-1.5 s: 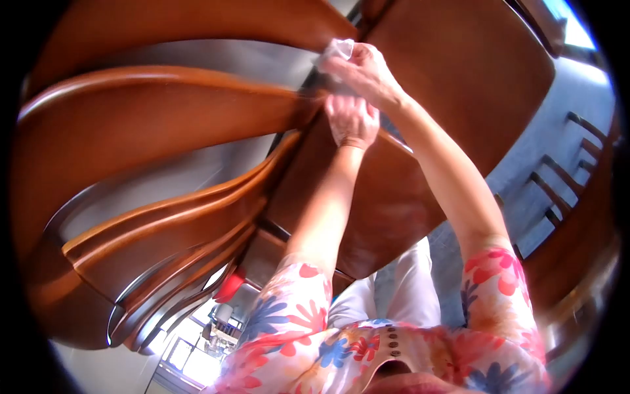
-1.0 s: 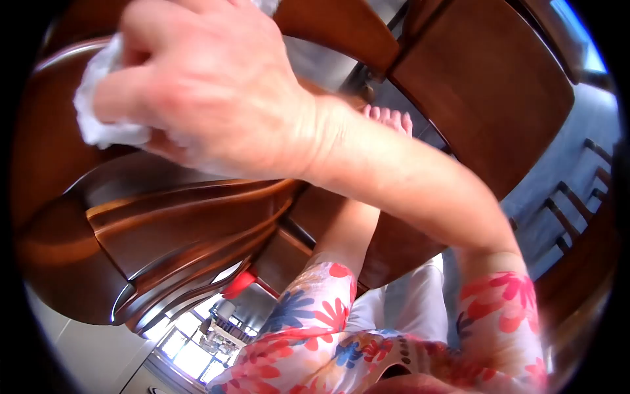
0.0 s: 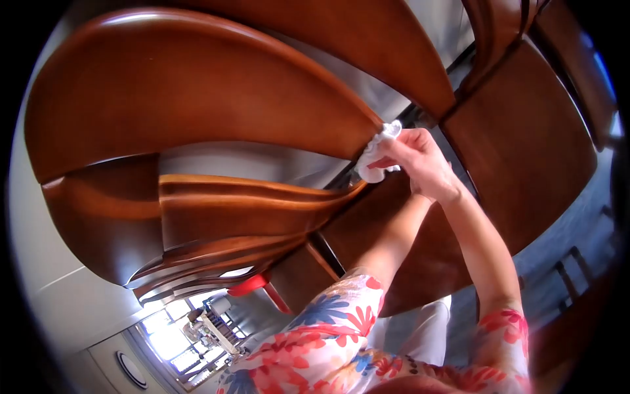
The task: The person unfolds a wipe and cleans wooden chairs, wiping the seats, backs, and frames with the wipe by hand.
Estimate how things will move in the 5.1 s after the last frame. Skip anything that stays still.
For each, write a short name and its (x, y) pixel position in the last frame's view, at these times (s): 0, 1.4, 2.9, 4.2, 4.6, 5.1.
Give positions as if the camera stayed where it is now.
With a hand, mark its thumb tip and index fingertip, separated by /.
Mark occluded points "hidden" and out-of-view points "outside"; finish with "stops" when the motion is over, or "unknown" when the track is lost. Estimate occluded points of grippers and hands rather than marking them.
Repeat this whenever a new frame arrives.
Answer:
white wipe: (377, 153) (454, 291) (277, 91) (270, 83) (215, 64) hidden
left hand: (447, 165)/(439, 171) (421, 284)/(428, 279) (65, 241)/(54, 249) (63, 242)/(49, 250) stops
right hand: (378, 139)/(366, 148) (491, 272)/(475, 268) (298, 96)/(317, 83) (270, 35)/(286, 46) (225, 28)/(249, 13) unknown

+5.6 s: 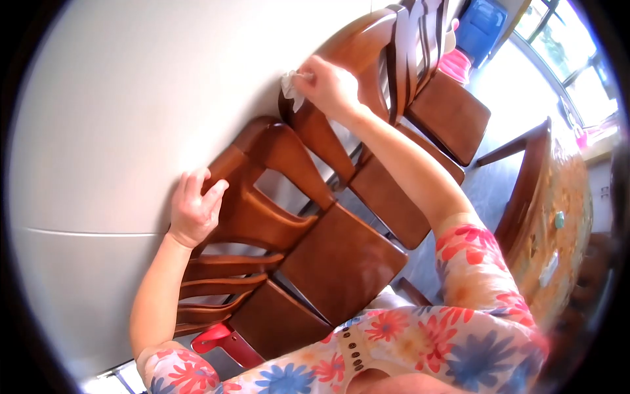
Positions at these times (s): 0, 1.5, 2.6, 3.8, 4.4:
white wipe: (292, 89) (280, 143) (176, 275) (137, 318) (136, 329)
left hand: (216, 189)/(222, 184) (215, 192)/(219, 186) (238, 360)/(237, 359) (265, 377)/(264, 375) (279, 380)/(277, 378)
right hand: (299, 79)/(307, 74) (269, 113)/(275, 116) (159, 260)/(163, 257) (133, 315)/(138, 312) (141, 330)/(138, 323)

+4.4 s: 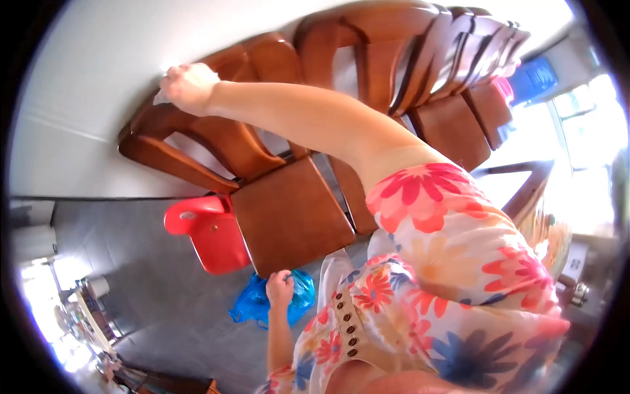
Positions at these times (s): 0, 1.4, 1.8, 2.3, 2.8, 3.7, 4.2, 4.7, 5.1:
white wipe: (162, 95) (424, 74) (403, 115) (459, 122) (443, 106) (415, 109) (401, 115) (394, 121) (407, 110)
left hand: (289, 278)/(288, 274) outside (411, 0)/outside outside outside outside outside outside outside/(425, 8)
right hand: (172, 97)/(173, 88) (431, 65)/(434, 64) (413, 111)/(413, 112) (467, 120)/(468, 122) (445, 105)/(444, 106) (414, 116)/(412, 112) (408, 112)/(407, 114) (398, 119)/(399, 119) (411, 107)/(413, 106)

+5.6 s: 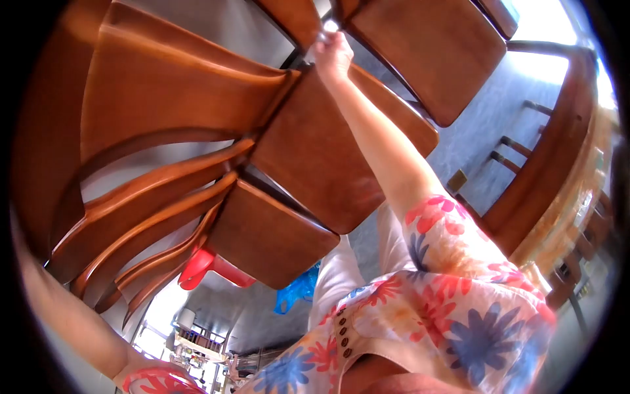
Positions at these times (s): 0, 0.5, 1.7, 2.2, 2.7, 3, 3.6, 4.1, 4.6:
white wipe: (325, 35) hidden hidden hidden (426, 186) (393, 252) (410, 326) (468, 341) (485, 336)

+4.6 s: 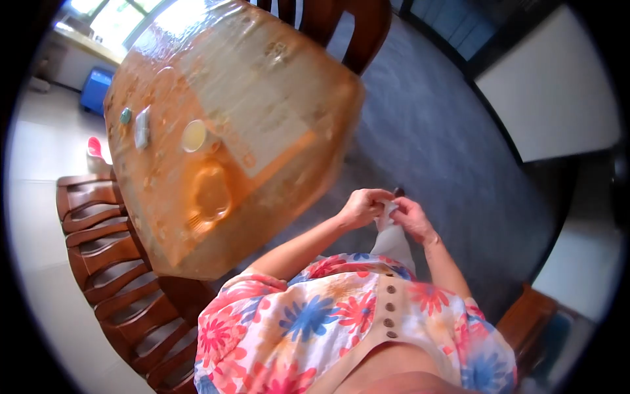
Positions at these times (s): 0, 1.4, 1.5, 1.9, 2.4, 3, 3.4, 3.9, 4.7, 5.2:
white wipe: (387, 212) outside (341, 3) (307, 15) (292, 29) outside (324, 22) (330, 43) (343, 16) outside
dark wooden dining chair: (340, 22) (340, 22) (340, 22) (339, 9) (328, 11) (341, 7) (357, 10) (364, 11) (367, 6) (362, 8)
left hand: (379, 207)/(390, 199) (341, 14)/(344, 8) (333, 18)/(335, 13) (313, 3)/(307, 13) (287, 16)/(286, 26) outside (336, 8)/(324, 18) (334, 30)/(327, 38) (350, 2)/(342, 10) outside
right hand: (390, 211)/(387, 206) (363, 6)/(356, 0) outside outside outside outside outside outside stops

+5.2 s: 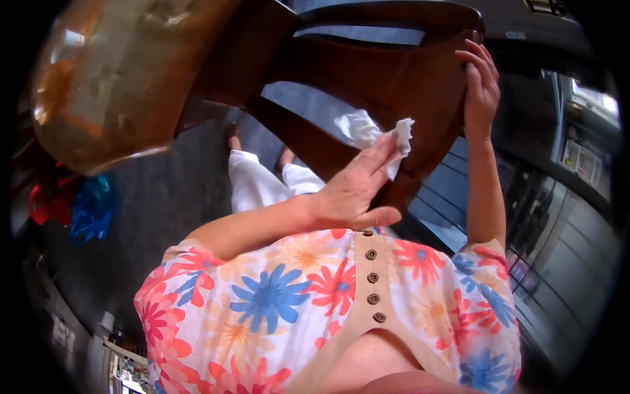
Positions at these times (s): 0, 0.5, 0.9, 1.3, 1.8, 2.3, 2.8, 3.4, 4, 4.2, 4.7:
white wipe: (376, 136) (369, 47) (368, 58) (313, 40) (277, 64) (305, 40) (366, 65) (334, 58) (403, 53) (311, 38) (319, 35)
dark wooden dining chair: (359, 77) (363, 82) (356, 73) (345, 72) (335, 65) (352, 64) (346, 65) (351, 61) (357, 57) (357, 59) (351, 54)
left hand: (395, 211)/(396, 141) (403, 67)/(396, 57) (395, 89)/(386, 60) (334, 47)/(324, 38) (292, 54)/(284, 57) (324, 39)/(314, 45) (402, 86)/(387, 81) (333, 65)/(328, 52) (380, 68)/(396, 57) (311, 42)/(315, 41) (326, 41)/(324, 39)
right hand: (472, 63)/(457, 54) (472, 63)/(457, 55) (470, 71)/(457, 63) (471, 84)/(458, 74) (475, 90)/(462, 80) (474, 85)/(461, 76) (469, 89)/(459, 82) unknown

